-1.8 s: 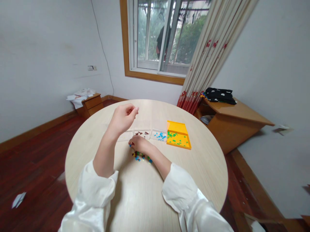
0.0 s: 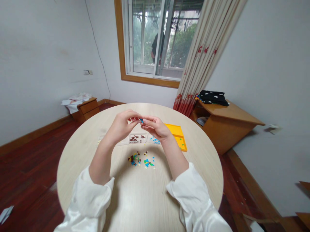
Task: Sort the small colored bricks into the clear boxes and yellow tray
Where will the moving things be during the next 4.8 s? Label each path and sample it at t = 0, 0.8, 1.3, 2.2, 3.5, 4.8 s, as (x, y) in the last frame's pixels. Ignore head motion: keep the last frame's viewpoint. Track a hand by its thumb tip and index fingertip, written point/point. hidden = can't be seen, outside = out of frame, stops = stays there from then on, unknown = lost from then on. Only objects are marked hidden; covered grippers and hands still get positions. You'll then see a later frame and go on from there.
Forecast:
small blue brick piece: (142, 121) (144, 115) stops
left hand: (141, 120)/(143, 120) (142, 116)/(141, 115) (143, 115)/(143, 114) stops
right hand: (143, 121)/(140, 118) (146, 114)/(145, 109) (145, 113)/(146, 108) (144, 111)/(147, 108) (144, 113)/(146, 109) (143, 113)/(145, 110)

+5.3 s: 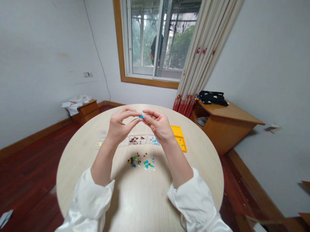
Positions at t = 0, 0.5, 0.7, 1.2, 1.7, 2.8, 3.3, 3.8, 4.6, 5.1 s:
small blue brick piece: (141, 117) (140, 119) (140, 118) (139, 117) (134, 113) (104, 103) stops
left hand: (142, 119)/(142, 116) (144, 120)/(140, 119) (143, 120)/(141, 118) (141, 118)/(140, 117) (136, 115)/(135, 113) (99, 100)/(106, 103) (96, 100)/(111, 102) (98, 101)/(110, 103) stops

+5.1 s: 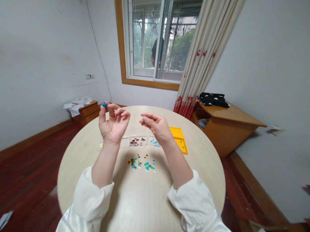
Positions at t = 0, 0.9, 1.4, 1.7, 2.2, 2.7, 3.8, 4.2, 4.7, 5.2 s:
small blue brick piece: (104, 105) (105, 105) (106, 105) (106, 105) (106, 105) (107, 105) (111, 105) (129, 107) (142, 114) (142, 116)
left hand: (102, 102)/(113, 105) (103, 102)/(108, 104) (103, 103)/(108, 103) (103, 102)/(109, 103) (103, 101)/(111, 104) (104, 102)/(110, 103) (108, 101)/(114, 104) (130, 107)/(130, 106) (143, 117)/(144, 113) (143, 118)/(145, 114)

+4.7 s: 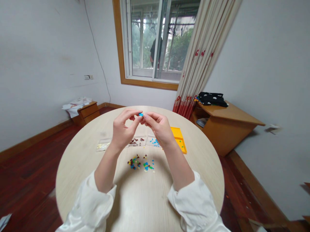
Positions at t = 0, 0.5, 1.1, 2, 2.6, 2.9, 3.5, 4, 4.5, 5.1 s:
small blue brick piece: (141, 115) (141, 116) (141, 116) (141, 116) (141, 116) (142, 116) (142, 117) (142, 118) (142, 117) (131, 110)
left hand: (142, 117)/(144, 114) (143, 118)/(145, 114) (143, 118)/(144, 114) (144, 118)/(143, 115) (143, 119)/(143, 116) (144, 118)/(144, 116) (142, 118)/(146, 113) (142, 120)/(145, 115) (144, 119)/(144, 117) (131, 108)/(133, 110)

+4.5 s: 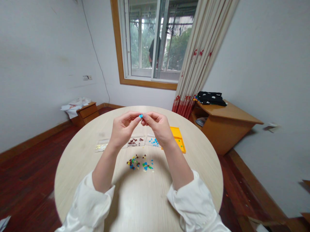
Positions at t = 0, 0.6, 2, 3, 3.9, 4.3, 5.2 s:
small blue brick piece: (141, 117) (129, 109) (114, 106) (141, 116) (142, 116) (143, 117) (146, 121)
left hand: (143, 119)/(143, 117) (130, 108)/(132, 110) (113, 101)/(121, 108) (142, 119)/(142, 116) (144, 120)/(143, 115) (144, 120)/(144, 118) (146, 123)/(147, 122)
right hand: (142, 114)/(141, 121) (142, 113)/(142, 120) (141, 114)/(141, 120) (141, 114)/(140, 120) (142, 114)/(139, 118) (144, 115)/(141, 119) (145, 121)/(145, 124)

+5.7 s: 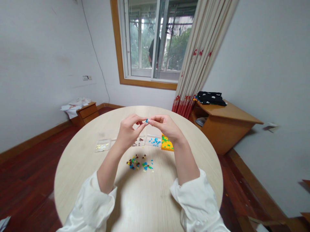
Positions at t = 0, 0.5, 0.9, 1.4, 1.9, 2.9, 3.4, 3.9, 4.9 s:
left hand: (148, 123)/(148, 121) (147, 121)/(147, 116) (147, 120)/(147, 116) (146, 119)/(146, 116) (140, 116)/(142, 120) (136, 155)/(140, 156) (136, 157)/(139, 159) (138, 152)/(138, 153) (134, 145)/(136, 145)
right hand: (146, 121)/(146, 124) (154, 137)/(153, 137) (151, 139)/(151, 139) (151, 139)/(152, 140) (149, 139)/(147, 141) (147, 155)/(145, 157) (147, 154)/(144, 154) (147, 151)/(146, 154) (147, 150)/(147, 152)

